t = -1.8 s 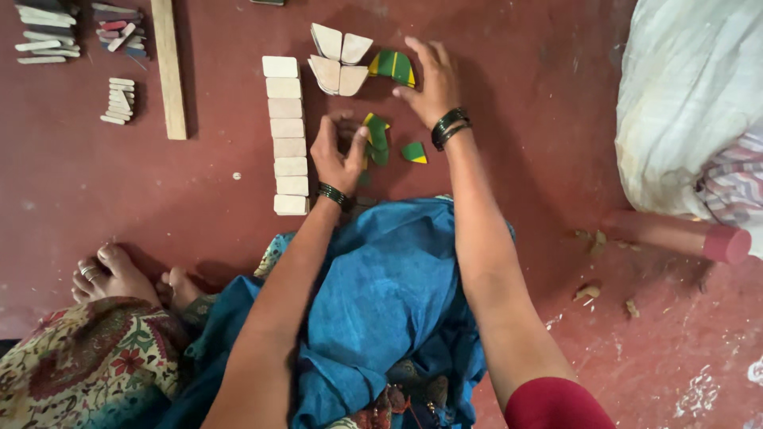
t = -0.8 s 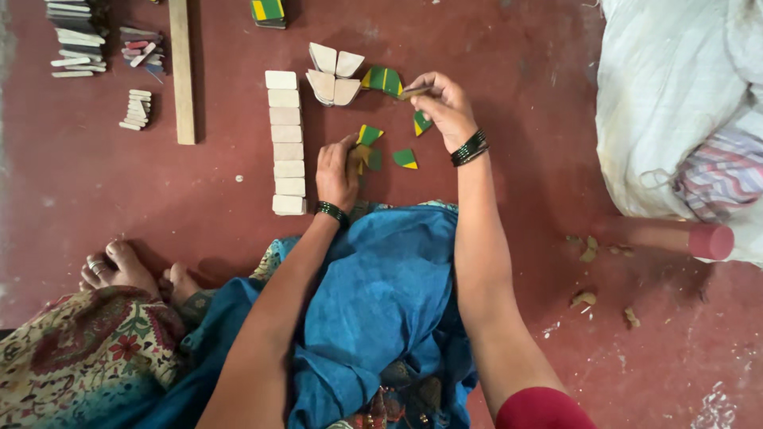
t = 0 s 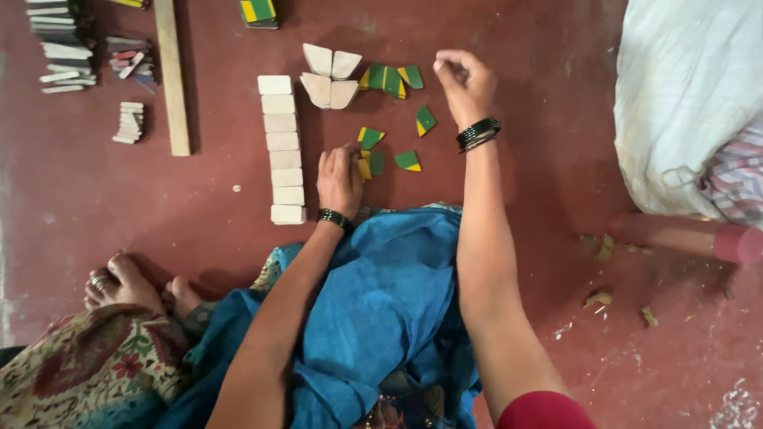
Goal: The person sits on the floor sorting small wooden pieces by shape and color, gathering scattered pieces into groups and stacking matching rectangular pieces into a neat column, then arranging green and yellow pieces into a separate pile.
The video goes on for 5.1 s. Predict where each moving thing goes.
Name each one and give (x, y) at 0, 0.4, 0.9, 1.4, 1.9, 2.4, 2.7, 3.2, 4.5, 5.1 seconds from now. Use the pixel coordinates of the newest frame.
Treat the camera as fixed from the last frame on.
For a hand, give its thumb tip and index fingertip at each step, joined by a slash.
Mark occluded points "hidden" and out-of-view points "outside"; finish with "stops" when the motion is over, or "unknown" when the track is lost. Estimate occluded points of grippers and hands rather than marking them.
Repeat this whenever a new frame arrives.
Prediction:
green and yellow wooden piece: (411, 76) (411, 78) (444, 70) (435, 46) (412, 47) (397, 68) (394, 75) (394, 80) stops
left hand: (352, 157)/(357, 149) (355, 157)/(359, 147) (356, 157)/(360, 148) (372, 172)/(363, 153) (370, 174)/(366, 157) (364, 171)/(354, 155) (359, 166)/(360, 154) (363, 165)/(365, 154) (341, 162)/(337, 134) (354, 154)/(348, 134)
right hand: (436, 62)/(438, 53) (413, 91)/(412, 50) (428, 62)/(437, 53) (441, 47)/(442, 31) (423, 54)/(424, 38) (405, 73)/(408, 68) (399, 78)/(403, 74) (405, 88)/(407, 87) (368, 141)/(365, 135) (376, 132)/(369, 116)

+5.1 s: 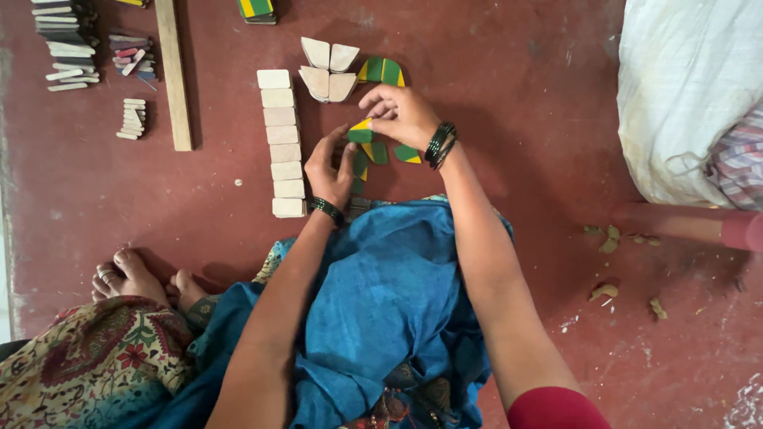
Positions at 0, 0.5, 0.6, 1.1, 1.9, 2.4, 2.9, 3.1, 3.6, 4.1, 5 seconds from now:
green and yellow wooden piece with yellow back: (360, 131) (400, 83) (407, 88) (380, 63) (368, 71) stops
green wooden piece with yellow stripe: (368, 129) (368, 129) (368, 129) (368, 129) (368, 129) (368, 129) (368, 129) (368, 129) (368, 131) (383, 83) (390, 67)
left hand: (352, 144)/(346, 125) (353, 147)/(346, 131) (355, 147)/(347, 131) (358, 149)/(348, 133) (359, 147)/(349, 136) (359, 148)/(350, 133) (359, 147)/(350, 137) (354, 152)/(346, 139) stops
right hand: (373, 122)/(366, 106) (413, 81)/(410, 71) (418, 83)/(417, 72) (384, 73)/(385, 71) (368, 87)/(360, 36) (366, 78)/(362, 38) (366, 78)/(359, 43) (366, 87)/(365, 41) (358, 140)/(370, 119) (396, 81)/(388, 71) (398, 77)/(397, 61)

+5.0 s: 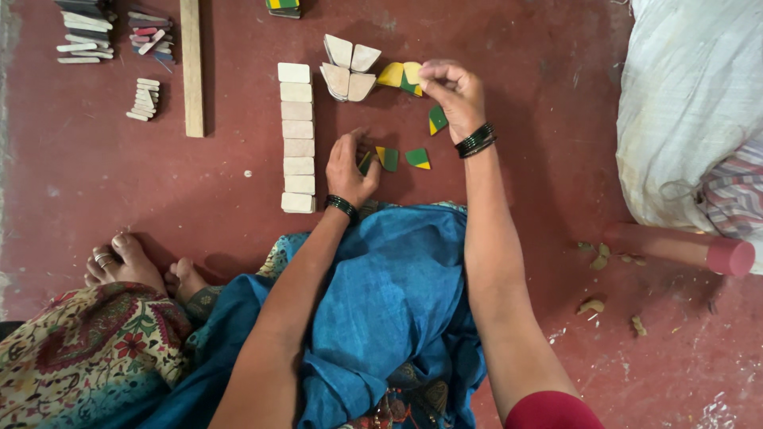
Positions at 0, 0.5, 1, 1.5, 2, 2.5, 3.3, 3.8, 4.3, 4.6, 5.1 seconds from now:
green wooden piece with yellow stripe: (412, 73) (417, 69) (400, 61) (392, 73) stops
green and yellow wooden piece with yellow back: hidden hidden hidden hidden hidden hidden hidden hidden (391, 72) (390, 74) (415, 48)
green and yellow wooden piece: (366, 162) (365, 162) (365, 159) (365, 158) (364, 159) (359, 156) (366, 150) (369, 148) stops
right hand: (422, 83)/(423, 68) (425, 68)/(428, 54) (408, 71)/(401, 39) (391, 88)/(414, 26) (390, 87)/(415, 23) (398, 148)/(400, 139) (380, 140)/(379, 119) (394, 88)/(408, 26) (401, 114)/(405, 83) (388, 93)/(385, 59) (408, 58)/(421, 23)

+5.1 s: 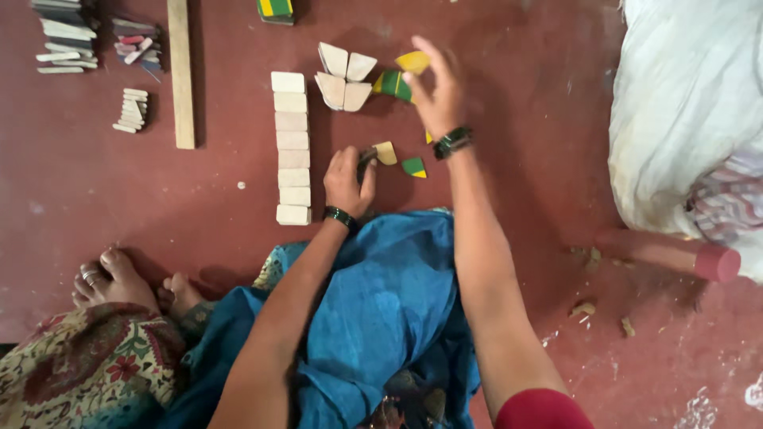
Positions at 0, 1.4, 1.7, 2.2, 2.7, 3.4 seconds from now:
green and yellow wooden piece with yellow back: (412, 61) (398, 85) (416, 79) (412, 87) stops
green and yellow wooden piece: (366, 157) (369, 157) (371, 156) (368, 150) (355, 155) (392, 125)
left hand: (371, 161)/(363, 157) (373, 160)/(367, 157) (374, 159)/(368, 157) (369, 160)/(362, 135) (360, 154)/(350, 141) (370, 156)/(364, 144)
right hand: (406, 71)/(419, 36) (392, 98)/(400, 43) (401, 92)/(432, 32) (402, 98)/(429, 44) (364, 144)/(359, 129) (402, 122)/(400, 117)

